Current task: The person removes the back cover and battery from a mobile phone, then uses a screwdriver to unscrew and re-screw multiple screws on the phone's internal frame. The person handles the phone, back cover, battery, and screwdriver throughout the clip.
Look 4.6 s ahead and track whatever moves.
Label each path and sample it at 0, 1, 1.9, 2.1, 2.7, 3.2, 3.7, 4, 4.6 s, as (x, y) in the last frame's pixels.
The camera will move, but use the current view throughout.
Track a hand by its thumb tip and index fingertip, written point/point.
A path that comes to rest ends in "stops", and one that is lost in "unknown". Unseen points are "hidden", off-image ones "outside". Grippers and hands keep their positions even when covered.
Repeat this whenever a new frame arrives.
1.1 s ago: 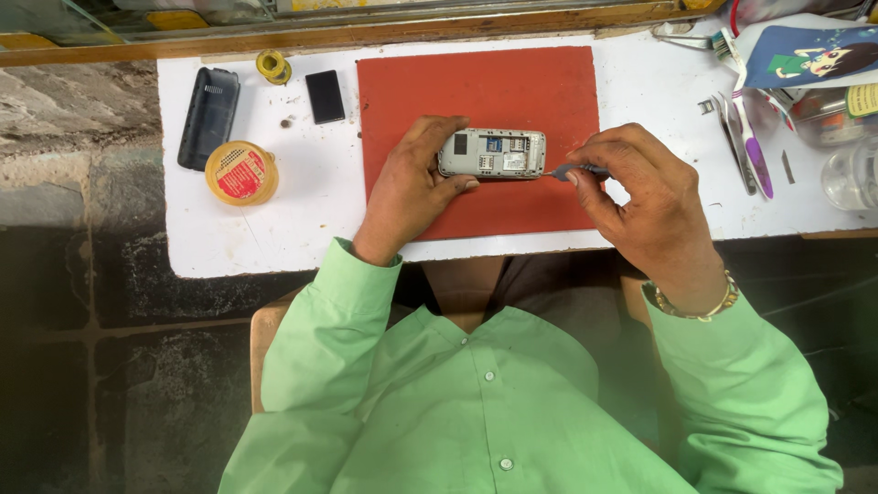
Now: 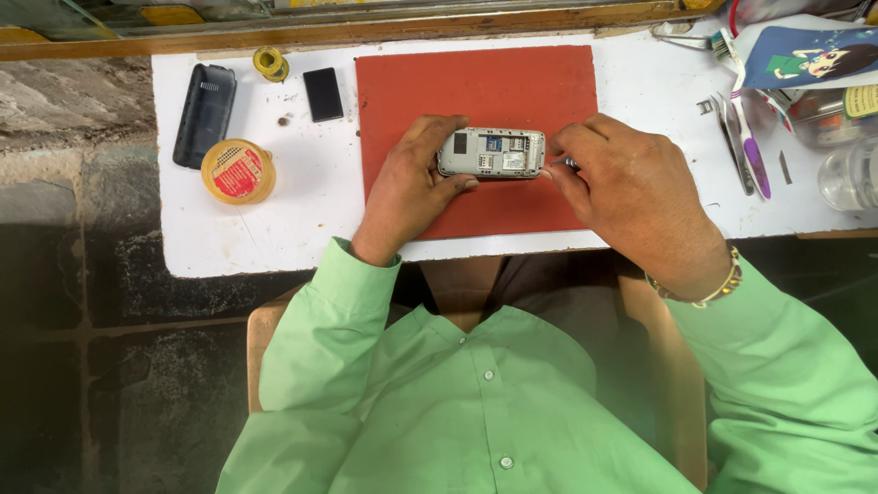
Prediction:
right hand: (547, 169)/(560, 155) (544, 164)/(574, 153) (566, 175)/(558, 161) (546, 173)/(563, 145) (546, 161)/(556, 144) (549, 167)/(551, 152) (558, 172)/(553, 149) (550, 160)/(553, 146) (545, 168)/(565, 135)

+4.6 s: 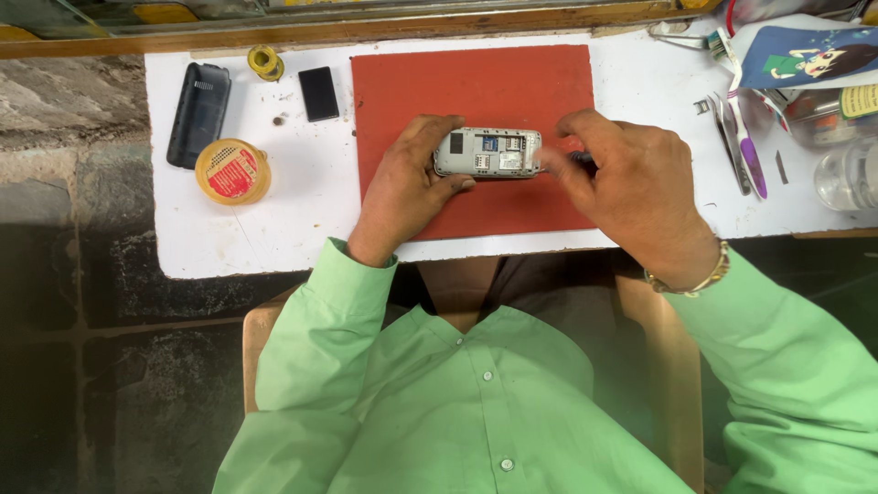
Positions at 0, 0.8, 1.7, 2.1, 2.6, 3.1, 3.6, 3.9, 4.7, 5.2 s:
silver mobile phone body: (487, 152) (492, 152) (503, 158) (502, 156) (502, 155) (500, 156) (506, 155) (502, 159) (495, 159) (487, 136)
gray precision screwdriver: (576, 161) (648, 119) (612, 138) stops
left hand: (472, 184)/(465, 123) (476, 187)/(465, 132) (470, 215)/(484, 136) (473, 193)/(486, 140) (470, 194)/(488, 145) (463, 197)/(487, 147) (467, 197)/(486, 148) (482, 172)/(486, 125) (495, 140)/(505, 91) (476, 130)/(486, 66)
right hand: (543, 168)/(563, 134) (645, 136)/(656, 119) (470, 205)/(520, 101) (467, 206)/(517, 102) (464, 208)/(513, 104) (465, 207)/(508, 109) (470, 204)/(519, 106) (477, 211)/(523, 108) (471, 218)/(518, 111) (474, 208)/(532, 100)

